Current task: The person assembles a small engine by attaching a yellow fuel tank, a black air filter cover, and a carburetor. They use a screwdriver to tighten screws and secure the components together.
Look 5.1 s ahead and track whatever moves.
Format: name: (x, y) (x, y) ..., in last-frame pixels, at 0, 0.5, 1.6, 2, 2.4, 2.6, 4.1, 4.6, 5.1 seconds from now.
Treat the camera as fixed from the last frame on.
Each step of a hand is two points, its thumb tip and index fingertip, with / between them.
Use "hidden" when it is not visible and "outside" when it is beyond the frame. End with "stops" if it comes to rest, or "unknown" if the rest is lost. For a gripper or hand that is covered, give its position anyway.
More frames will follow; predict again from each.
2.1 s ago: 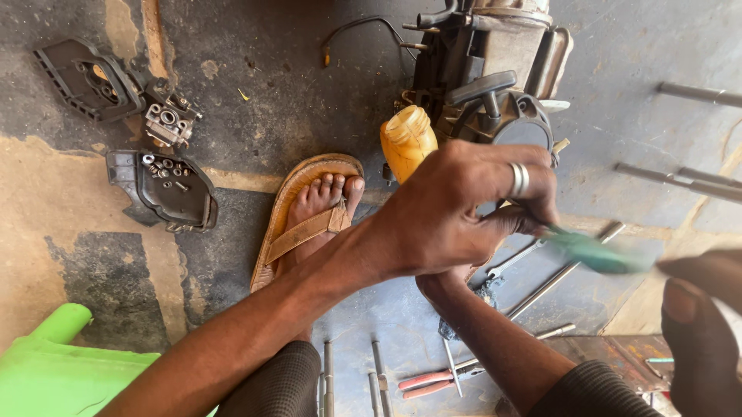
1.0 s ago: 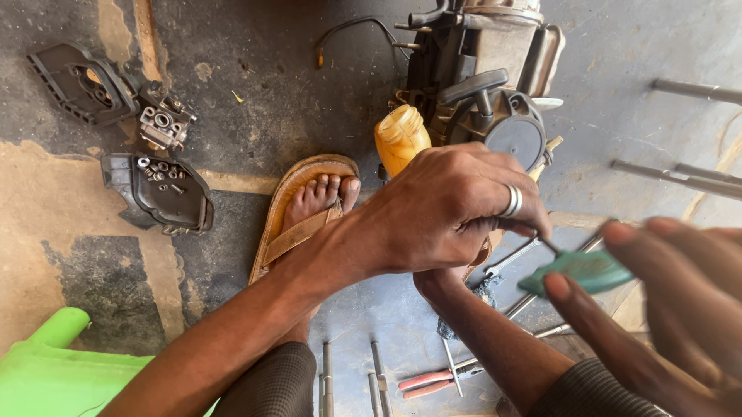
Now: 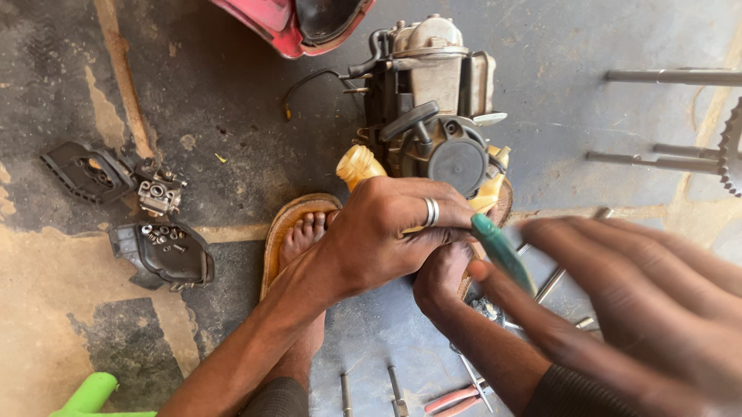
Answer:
small engine with yellow fuel tank: (429, 127) (433, 123) (432, 122) (428, 126) (428, 152) (428, 153) (421, 156) (413, 154) (407, 150)
teal T-handle screwdriver: (499, 253) (495, 252) (444, 224) (461, 259) (457, 282) (459, 289) (481, 275) (513, 223) (527, 202)
left hand: (454, 234)/(477, 219) (459, 234)/(483, 220) (418, 228)/(485, 156) (431, 208)/(486, 158) (447, 216)/(480, 188) (449, 217)/(481, 189) (449, 224)/(481, 168) (454, 225)/(476, 155) (442, 238)/(472, 154)
right hand: (489, 290)/(533, 254) (481, 289)/(490, 252) (481, 332)/(477, 324) (438, 322)/(413, 317) (446, 381)/(451, 390) (453, 382)/(449, 389) (460, 364)/(448, 374) (480, 357)/(437, 357) (433, 244)/(430, 241)

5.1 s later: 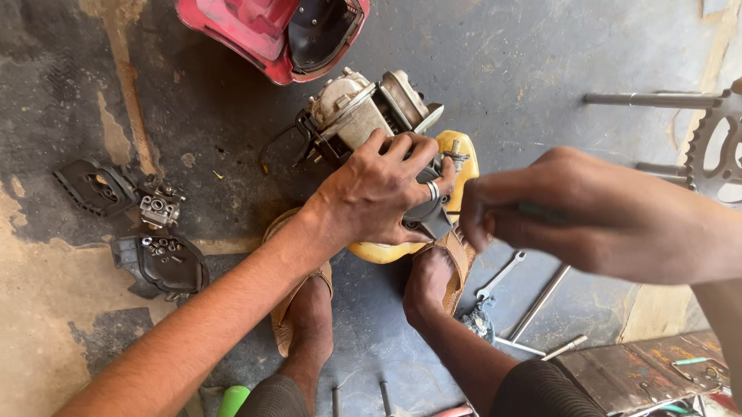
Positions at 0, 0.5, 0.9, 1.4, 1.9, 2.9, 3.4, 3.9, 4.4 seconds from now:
teal T-handle screwdriver: (522, 212) (507, 191) (494, 189) (457, 211) (445, 223) (449, 269) (455, 267) (437, 170) (433, 149)
left hand: (425, 244)/(448, 162) (425, 244)/(446, 160) (426, 242)/(451, 165) (430, 236)/(448, 164) (429, 245)/(445, 167) (412, 246)/(446, 192) (419, 250)/(448, 194) (425, 238)/(417, 142) (423, 236)/(414, 148)
right hand: (430, 255)/(428, 253) (436, 245)/(458, 222) (438, 245)/(460, 222) (452, 271)/(442, 273) (432, 317)/(429, 351) (418, 329)/(425, 349) (438, 335)/(433, 339) (475, 184)/(466, 175) (434, 125)/(422, 126)

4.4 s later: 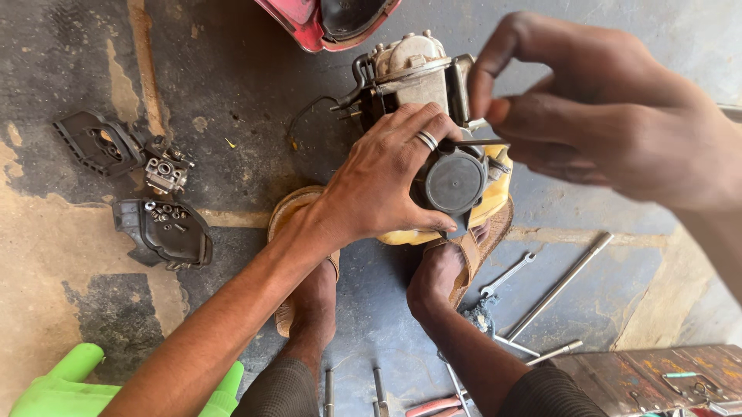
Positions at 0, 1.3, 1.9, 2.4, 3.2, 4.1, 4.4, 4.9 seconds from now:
small engine with yellow fuel tank: (431, 139) (429, 128) (437, 140) (425, 139) (424, 145) (419, 149) (422, 134) (416, 159)
teal T-handle screwdriver: (499, 142) (531, 121) (542, 159) (524, 194) (495, 188) (559, 113) (582, 80) (582, 80)
left hand: (453, 232)/(458, 139) (437, 220)/(460, 115) (434, 229)/(420, 128) (397, 226)/(351, 155) (404, 229)/(359, 169) (402, 235)/(377, 190) (420, 198)/(376, 182) (464, 264)/(425, 174)
right hand: (505, 117)/(488, 116) (498, 138)/(505, 174) (544, 141)/(544, 141) (509, 131)/(495, 132) (457, 150)/(444, 146) (548, 113)/(549, 89) (510, 153)/(516, 116) (462, 238)/(495, 158)

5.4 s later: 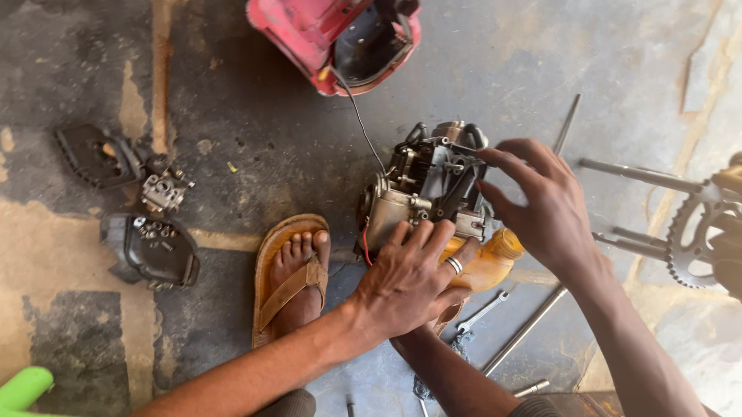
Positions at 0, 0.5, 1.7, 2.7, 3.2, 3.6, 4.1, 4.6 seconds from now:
left hand: (465, 299)/(471, 242) (461, 297)/(465, 240) (472, 178)/(452, 163) (441, 168)/(453, 159) (460, 173)/(470, 159) (459, 177)/(479, 152) (480, 179)/(484, 173) (465, 180)/(470, 163)
right hand: (481, 186)/(484, 152) (486, 164)/(482, 160) (486, 164)/(477, 153) (467, 174)/(475, 158) (491, 176)/(487, 165) (501, 182)/(496, 174) (499, 188)/(497, 181) (479, 172)/(484, 169)

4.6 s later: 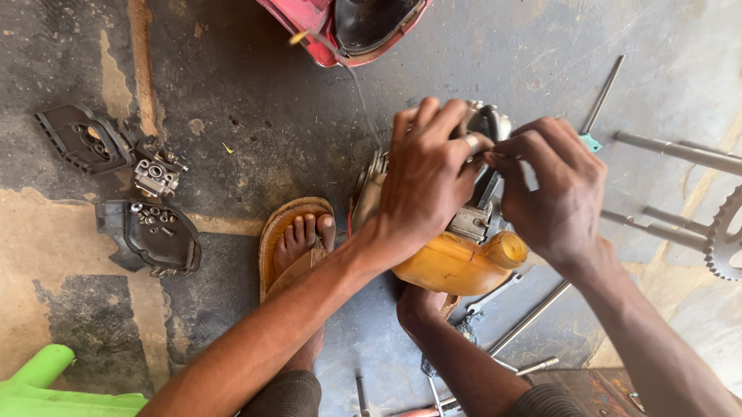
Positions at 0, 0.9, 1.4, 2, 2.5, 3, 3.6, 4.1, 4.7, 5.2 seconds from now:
small engine with yellow fuel tank: (446, 197) (437, 199) (441, 190) (432, 192) (437, 196) (447, 193) (440, 198) (453, 189) (480, 170) (482, 155)
left hand: (479, 161)/(487, 141) (456, 147)/(459, 125) (460, 150)/(460, 113) (460, 154)/(460, 117) (440, 162)/(449, 138) (441, 147)/(459, 139) (415, 176)/(437, 168) (451, 114)/(462, 110) (487, 87)/(475, 69) (480, 66)/(467, 54)
right hand: (496, 151)/(503, 149) (468, 144)/(466, 132) (475, 140)/(463, 127) (478, 138)/(472, 131) (471, 144)/(472, 128) (483, 138)/(481, 127) (461, 155)/(453, 140) (487, 102)/(481, 87) (487, 75)/(487, 56) (486, 65)/(468, 62)

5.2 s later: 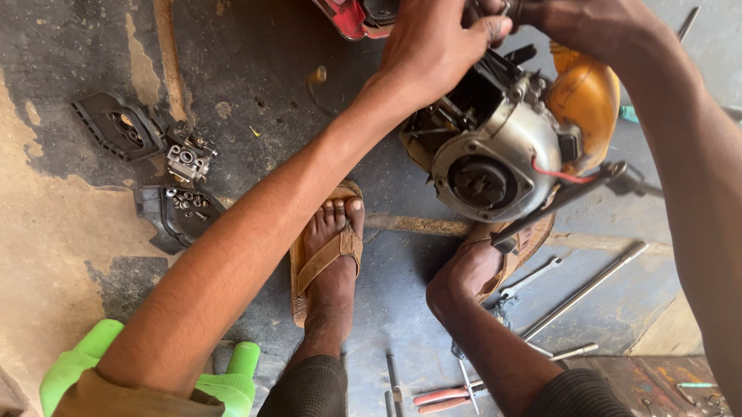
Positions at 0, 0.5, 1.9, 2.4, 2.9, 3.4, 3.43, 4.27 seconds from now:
left hand: (506, 26)/(490, 13) (466, 60)/(472, 41) (461, 69)/(467, 62) (454, 63)/(464, 57) (462, 69)/(457, 63) (455, 78)/(457, 70) (452, 83)/(455, 76) (463, 60)/(463, 47)

